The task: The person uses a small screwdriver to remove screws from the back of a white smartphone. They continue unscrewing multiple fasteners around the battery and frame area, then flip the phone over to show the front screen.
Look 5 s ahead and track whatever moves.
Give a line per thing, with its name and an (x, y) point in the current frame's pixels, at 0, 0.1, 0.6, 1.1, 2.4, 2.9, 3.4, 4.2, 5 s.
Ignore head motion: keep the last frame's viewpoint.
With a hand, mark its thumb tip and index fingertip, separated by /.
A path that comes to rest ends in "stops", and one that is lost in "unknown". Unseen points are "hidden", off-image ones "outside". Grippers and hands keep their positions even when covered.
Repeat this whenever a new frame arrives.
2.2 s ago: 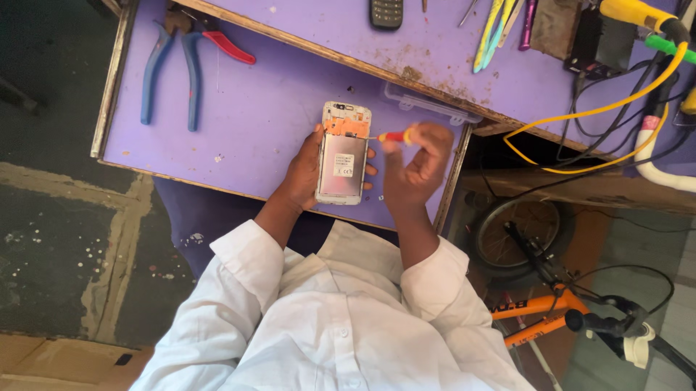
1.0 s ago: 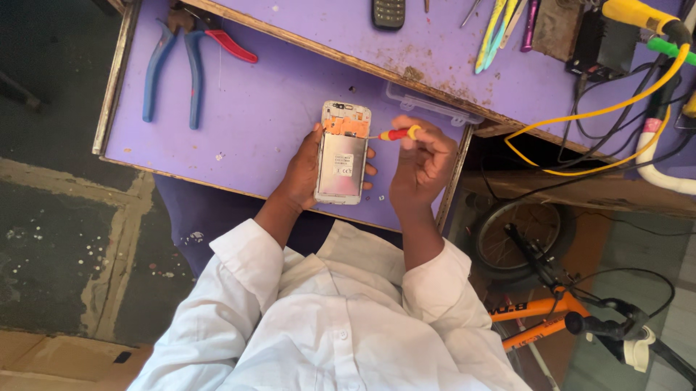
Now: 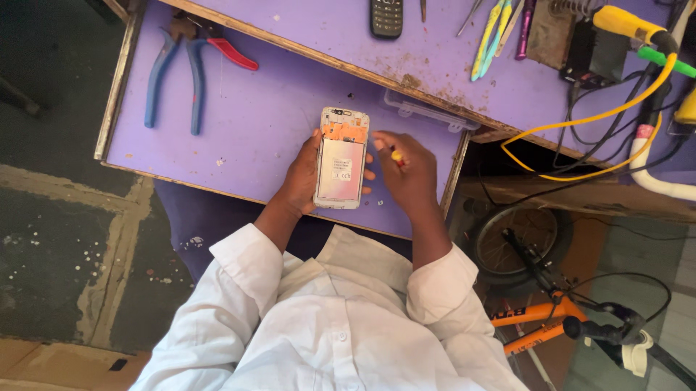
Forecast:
white smartphone with open back: (341, 159) (347, 157) (368, 149) (387, 165) (422, 163) (420, 165) (414, 171) (413, 163) (408, 166)
small red and yellow screwdriver: (399, 160) (399, 161) (415, 156) (423, 166) (433, 182) hidden hidden hidden (423, 159)
left hand: (317, 119)/(367, 131) (323, 118)/(374, 132) (346, 113)/(394, 128) (368, 131)/(410, 145) (408, 134)/(435, 139) (406, 137)/(433, 142) (399, 143)/(428, 150) (398, 132)/(426, 135) (392, 135)/(423, 136)
right hand: (379, 143)/(377, 134) (378, 147)/(375, 134) (396, 144)/(394, 132) (409, 161)/(412, 154) (416, 168)/(420, 162) (405, 171)/(410, 162) (400, 172)/(407, 166) (399, 164)/(404, 155) (405, 157)/(413, 148)

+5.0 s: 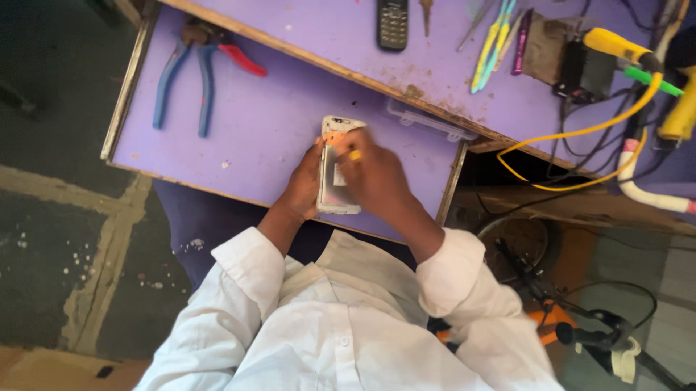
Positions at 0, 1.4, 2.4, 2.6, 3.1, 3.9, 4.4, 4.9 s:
white smartphone with open back: (341, 165) (343, 176) (363, 162) (373, 161) (384, 157) (387, 158) (352, 143) (369, 163)
small red and yellow screwdriver: (357, 156) (351, 169) (368, 149) (378, 154) (388, 143) (487, 157) (443, 171) (409, 166)
left hand: (320, 128)/(359, 131) (325, 139)/(363, 141) (344, 123)/(383, 125) (355, 125)/(391, 127) (368, 119)/(404, 121) (351, 121)/(410, 130) (311, 123)/(364, 120) (336, 139)/(385, 136)
right hand: (336, 154)/(346, 144) (350, 170)/(370, 171) (377, 156)/(387, 140) (377, 154)/(393, 147) (397, 151)/(405, 137) (513, 153)/(517, 140) (421, 164)/(428, 158) (391, 164)/(397, 161)

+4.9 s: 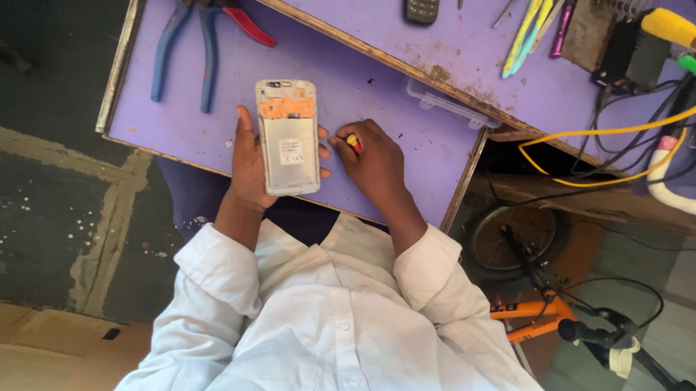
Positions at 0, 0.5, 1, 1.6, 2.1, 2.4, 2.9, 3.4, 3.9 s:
white smartphone with open back: (288, 138) (284, 149) (315, 162) (338, 167) (338, 168) (338, 164) (336, 170) (334, 172) (336, 178)
small red and yellow screwdriver: (357, 146) (342, 134) (388, 140) (396, 149) (374, 117) (368, 111) (362, 115) (349, 112) (352, 114)
left hand: (232, 100)/(314, 100) (230, 108)/(309, 114) (270, 123)/(342, 136) (307, 125)/(366, 140) (314, 124)/(368, 141) (315, 120)/(368, 134) (314, 126)/(366, 140) (314, 124)/(368, 143) (314, 131)/(367, 146)
right hand: (332, 141)/(341, 137) (325, 126)/(328, 117) (363, 122)/(365, 123) (434, 111)/(431, 98) (373, 122)/(410, 109) (365, 117)/(395, 105) (355, 119)/(382, 103) (353, 114)/(360, 99) (357, 122)/(374, 103)

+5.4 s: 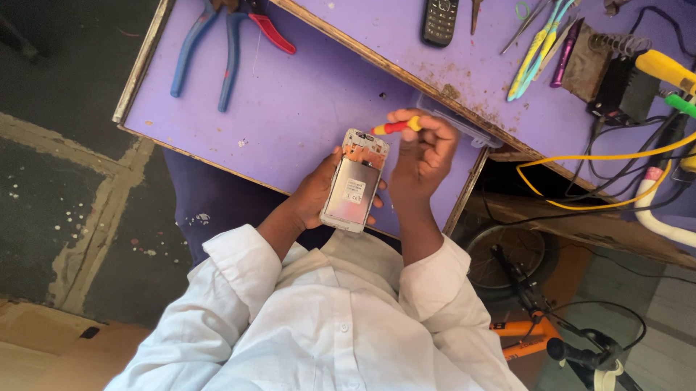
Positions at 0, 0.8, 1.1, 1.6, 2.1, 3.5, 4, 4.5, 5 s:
white smartphone with open back: (353, 180) (354, 180) (351, 184) (348, 187) (350, 190) (351, 184) (349, 184) (357, 179) (369, 154)
small red and yellow screwdriver: (393, 128) (375, 168) (374, 171) (366, 174) (373, 177) (370, 155) (380, 152) (429, 152) (439, 180)
left hand: (338, 137)/(386, 157) (341, 142)/(382, 158) (336, 144)/(379, 156) (334, 146)/(376, 161) (337, 150)/(378, 166) (341, 144)/(379, 158) (335, 141)/(380, 158) (338, 138)/(386, 154) (347, 121)/(393, 127)
right hand: (407, 132)/(420, 123) (368, 170)/(354, 138) (370, 168)/(358, 146) (362, 171)/(343, 140) (368, 174)/(358, 158) (355, 159)/(356, 142) (365, 160)/(370, 145) (401, 154)/(409, 136) (432, 185)/(446, 177)

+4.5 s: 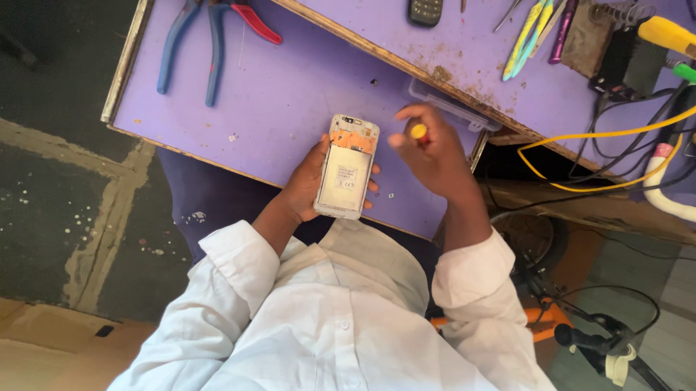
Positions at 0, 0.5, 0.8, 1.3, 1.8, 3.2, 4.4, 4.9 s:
white smartphone with open back: (346, 167) (358, 141) (373, 140) (374, 143) (374, 147) (376, 147) stops
small red and yellow screwdriver: (421, 136) (431, 164) (441, 150) (430, 149) (421, 148) (429, 144) stops
left hand: (324, 126)/(376, 140) (334, 107)/(383, 112) (349, 106)/(396, 114) (352, 109)/(398, 115) (350, 111)/(398, 118) (353, 109)/(403, 115) stops
right hand: (391, 139)/(399, 121) (424, 169)/(438, 160) (434, 153)/(460, 144) (421, 155)/(442, 142) (410, 154)/(438, 142) (425, 140)/(451, 138) (438, 140)/(453, 134) (426, 144)/(451, 137)

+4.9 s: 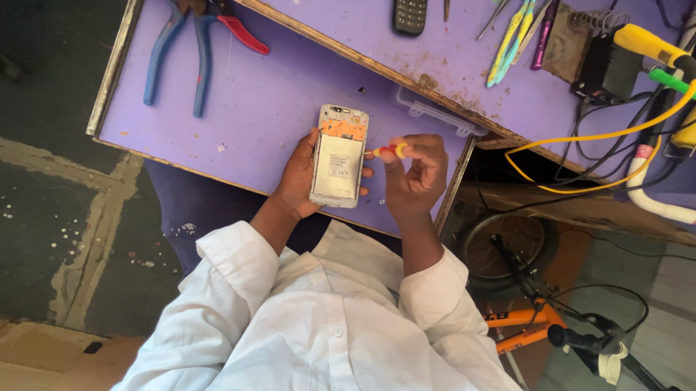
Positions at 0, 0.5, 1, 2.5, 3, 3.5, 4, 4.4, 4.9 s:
white smartphone with open back: (339, 156) (342, 158) (343, 158) (324, 142) (333, 150) (337, 160) (350, 164) (356, 168) (363, 180)
small red and yellow screwdriver: (387, 151) (390, 147) (394, 150) (397, 180) (388, 175) (386, 156) (415, 153) (369, 171) (367, 199)
left hand: (315, 118)/(367, 124) (318, 120)/(370, 125) (318, 120)/(369, 125) (293, 116)/(341, 110) (303, 123)/(350, 117) (311, 124)/(362, 125) (327, 126)/(376, 126) (334, 134)/(377, 133) (341, 145)/(381, 147)
right hand: (383, 154)/(406, 147) (400, 154)/(410, 142) (401, 151)/(419, 145) (370, 179)/(382, 170) (377, 176)/(378, 169) (371, 152)/(378, 145) (417, 149)/(405, 139) (374, 176)/(397, 166) (364, 201)/(382, 188)

